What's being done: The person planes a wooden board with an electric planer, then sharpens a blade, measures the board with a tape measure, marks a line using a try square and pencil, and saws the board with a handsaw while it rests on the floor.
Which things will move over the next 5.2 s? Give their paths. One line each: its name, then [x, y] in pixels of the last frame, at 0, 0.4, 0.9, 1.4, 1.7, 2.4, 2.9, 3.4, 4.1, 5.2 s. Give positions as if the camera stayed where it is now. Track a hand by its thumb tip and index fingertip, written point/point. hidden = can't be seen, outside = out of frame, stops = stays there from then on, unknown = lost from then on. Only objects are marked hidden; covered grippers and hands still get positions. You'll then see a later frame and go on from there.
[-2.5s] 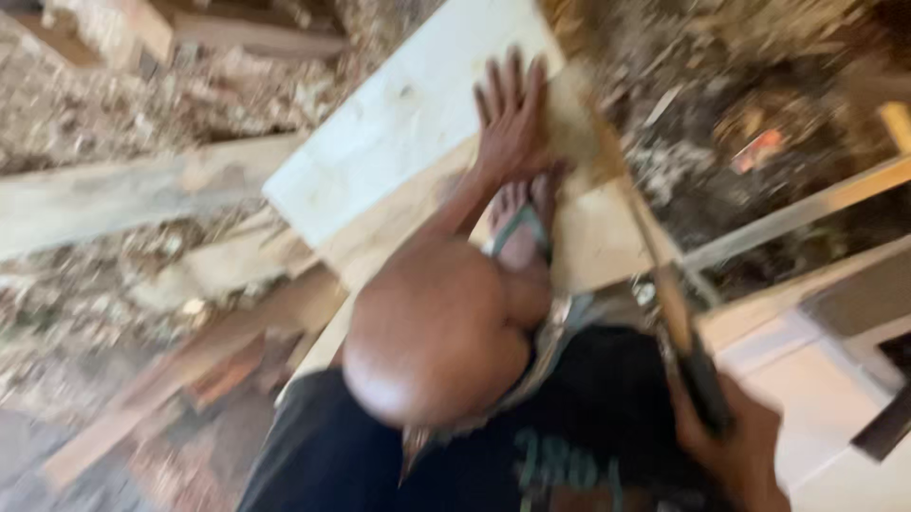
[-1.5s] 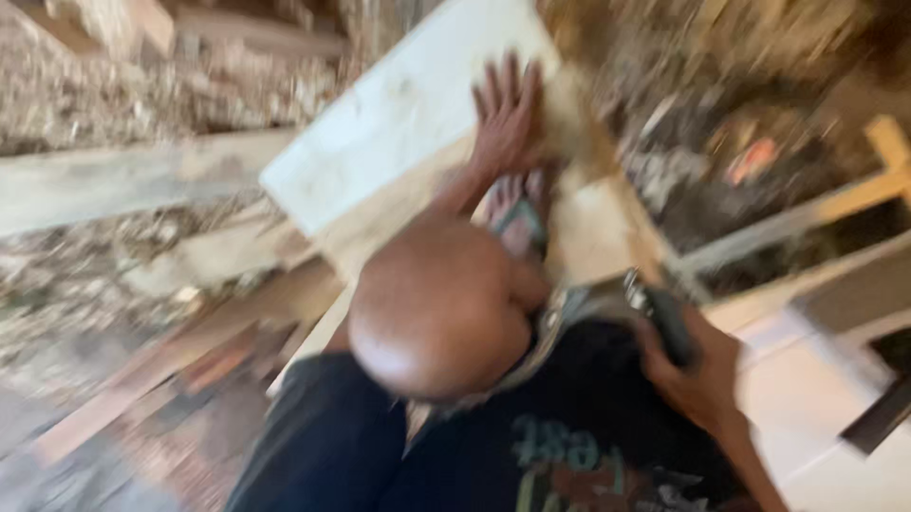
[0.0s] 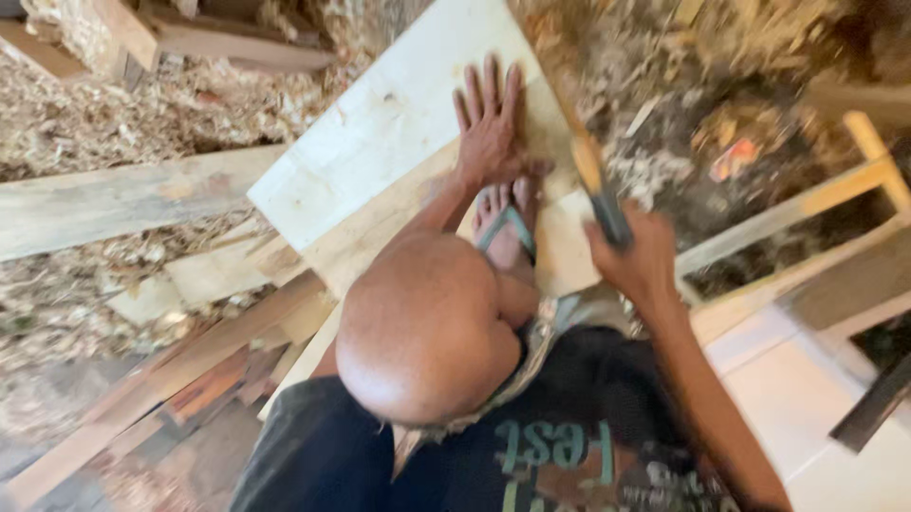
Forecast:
handsaw with black and wooden handle: [574, 131] [565, 115] [591, 164] [603, 203] [614, 227] [642, 275] [651, 292] [654, 311] [601, 173] [593, 126]
left hand: [549, 172]/[508, 68] [551, 172]/[507, 68] [549, 173]/[510, 73] [552, 175]/[511, 75] [553, 167]/[508, 62] [547, 177]/[507, 80] [551, 171]/[514, 67] [559, 166]/[513, 62] [560, 164]/[514, 64] [511, 157]/[491, 103]
right hand: [588, 236]/[611, 242] [582, 214]/[599, 218] [606, 246]/[619, 255] [615, 284]/[627, 282] [621, 325]/[640, 297] [647, 357]/[661, 354] [658, 385]/[674, 366] [666, 392]/[683, 394] [611, 259]/[625, 260] [596, 191]/[608, 187]

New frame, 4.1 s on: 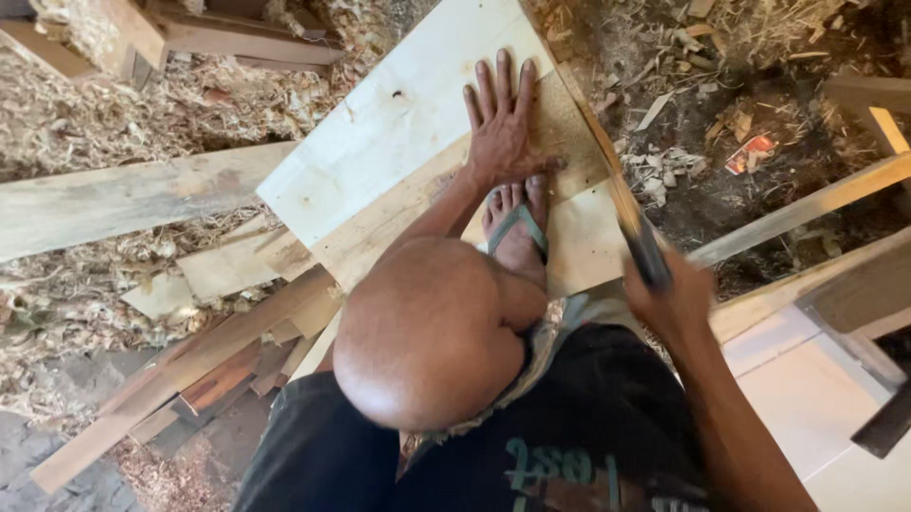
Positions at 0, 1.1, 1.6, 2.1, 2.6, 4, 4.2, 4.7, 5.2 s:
handsaw with black and wooden handle: [613, 174] [606, 126] [605, 124] [596, 138] [656, 279] [613, 177] [641, 232] [621, 194] [616, 181]
left hand: [571, 164]/[525, 62] [521, 157]/[501, 102] [516, 186]/[475, 123] [570, 164]/[520, 64] [571, 171]/[526, 62] [575, 166]/[527, 62] [577, 160]/[527, 50] [584, 158]/[534, 54] [575, 164]/[528, 63]
right hand: [623, 261]/[637, 262] [608, 193]/[620, 188] [605, 192]/[628, 195] [601, 218]/[629, 226] [670, 372]/[686, 376] [627, 267]/[647, 279] [657, 336]/[668, 322] [630, 297]/[648, 284] [626, 266]/[648, 277]

